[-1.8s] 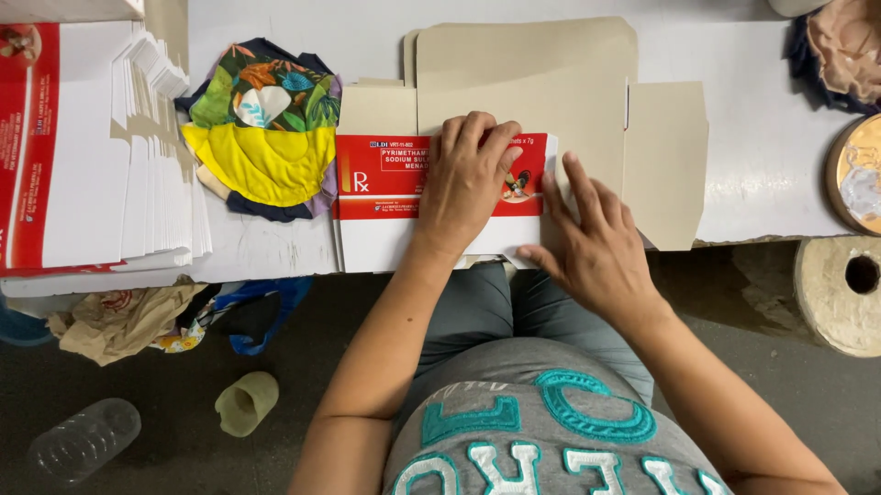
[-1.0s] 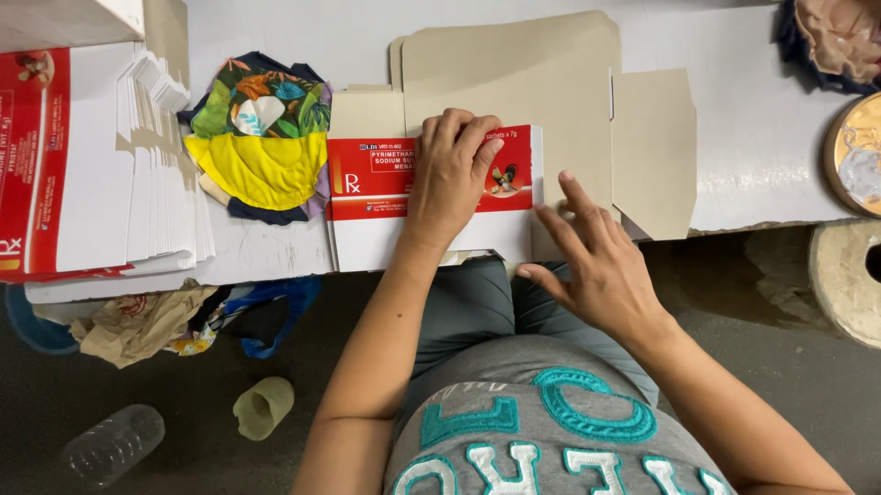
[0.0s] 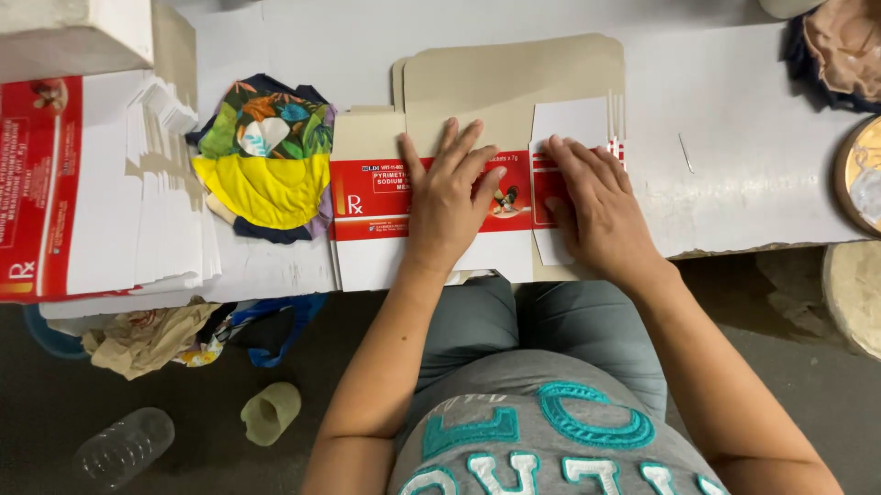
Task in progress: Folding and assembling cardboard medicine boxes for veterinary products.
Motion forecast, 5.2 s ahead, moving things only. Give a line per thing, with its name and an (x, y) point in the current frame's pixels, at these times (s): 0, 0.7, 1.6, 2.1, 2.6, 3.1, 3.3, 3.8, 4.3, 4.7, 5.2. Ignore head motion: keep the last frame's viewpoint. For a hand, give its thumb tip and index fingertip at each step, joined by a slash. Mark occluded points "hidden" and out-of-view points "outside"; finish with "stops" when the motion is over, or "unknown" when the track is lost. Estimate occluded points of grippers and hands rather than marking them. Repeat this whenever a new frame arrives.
red and white cardboard medicine box blank: (501, 159) (497, 163) (488, 154) (522, 135) hidden hidden hidden hidden hidden hidden hidden
red and white cardboard medicine box blank: hidden hidden hidden (518, 133) (523, 141) (527, 143) (527, 143) (525, 148) (514, 168) (514, 158) (520, 155)
left hand: (503, 171)/(495, 149) (528, 199)/(503, 151) (545, 224)/(528, 131) (430, 177)/(409, 119) (422, 164)/(402, 132) (441, 191)/(408, 139) (443, 192)/(408, 138) (444, 193)/(431, 137) (520, 163)/(509, 152) (526, 159)/(506, 145) (532, 155)/(515, 140)
right hand: (555, 197)/(563, 134) (510, 259)/(553, 138) unknown

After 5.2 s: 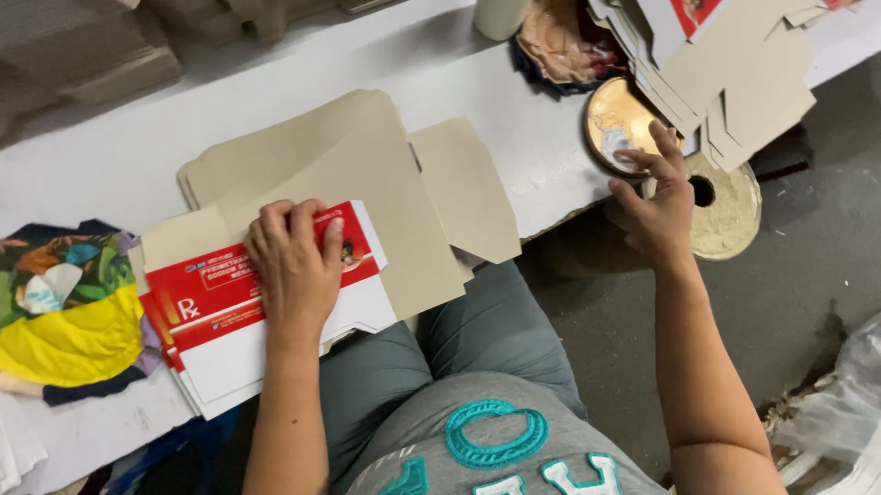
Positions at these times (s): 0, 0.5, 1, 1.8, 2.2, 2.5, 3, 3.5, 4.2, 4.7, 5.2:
red and white cardboard medicine box blank: (328, 223) (320, 226) (312, 224) (316, 222) (315, 222) (316, 221) (316, 221) (317, 224) (318, 219) (301, 220) (309, 216)
left hand: (338, 220)/(317, 210) (335, 222)/(315, 208) (332, 223)/(311, 204) (326, 219)/(309, 209) (326, 219)/(309, 209) (325, 220)/(307, 208) (326, 218)/(307, 206) (325, 218)/(307, 209) (322, 216)/(307, 207) (317, 218)/(307, 204) (342, 223)/(314, 203)
right hand: (612, 185)/(618, 158) (375, 250)/(345, 212) (361, 246)/(338, 210) (387, 311)/(364, 270) (377, 307)/(354, 254) (366, 277)/(351, 219) (353, 296)/(349, 224) (373, 331)/(366, 271) (388, 312)/(372, 262) (394, 247)/(403, 167) (366, 237)/(347, 184)

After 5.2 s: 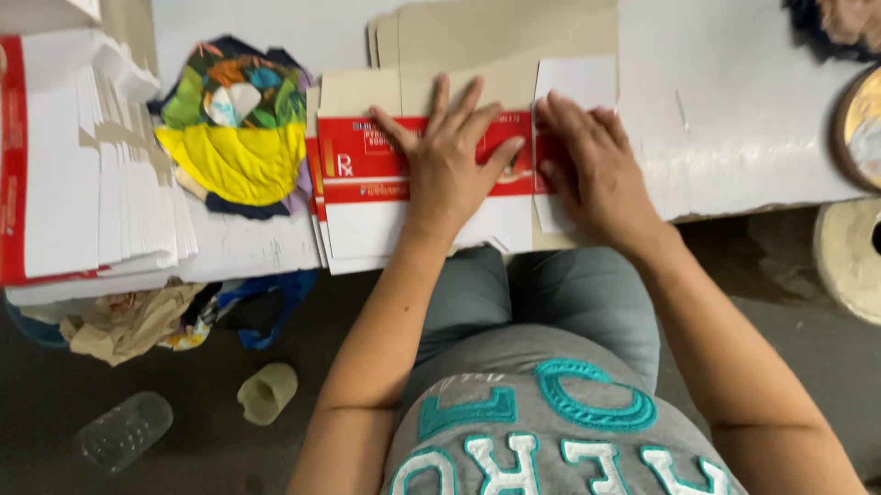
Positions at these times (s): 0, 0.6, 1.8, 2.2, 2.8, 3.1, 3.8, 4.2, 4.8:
red and white cardboard medicine box blank: (493, 124) (491, 127) (512, 126) (499, 126) hidden hidden hidden hidden hidden
red and white cardboard medicine box blank: hidden hidden hidden hidden (503, 111) (514, 117) (529, 107) stops
left hand: (520, 143)/(498, 112) (523, 150)/(496, 109) (573, 199)/(555, 96) (562, 198)/(540, 91) (325, 97)/(326, 62) (389, 135)/(359, 90) (423, 162)/(390, 99) (426, 142)/(385, 89) (431, 141)/(393, 106)
right hand: (544, 165)/(555, 99) (509, 218)/(549, 96) unknown

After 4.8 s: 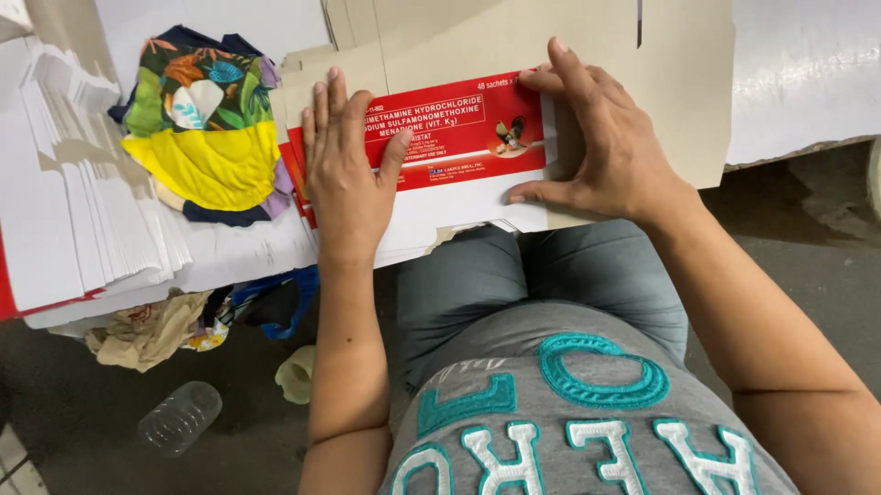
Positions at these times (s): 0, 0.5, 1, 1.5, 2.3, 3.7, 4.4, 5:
red and white cardboard medicine box blank: (515, 88) (514, 91) (519, 116) (503, 114) (502, 112) (513, 95) (508, 97) (519, 102)
left hand: (411, 132)/(369, 97) (417, 142)/(367, 86) (530, 105)/(519, 94) (523, 106)/(500, 94) (520, 99)/(500, 83) (544, 97)/(531, 73) (532, 96)/(519, 78) (540, 101)/(530, 76)
right hand: (513, 204)/(558, 52) (514, 207)/(549, 68) (590, 191)/(641, 78) outside outside (542, 157)/(554, 85) (539, 233)/(546, 164) (792, 135)/outside

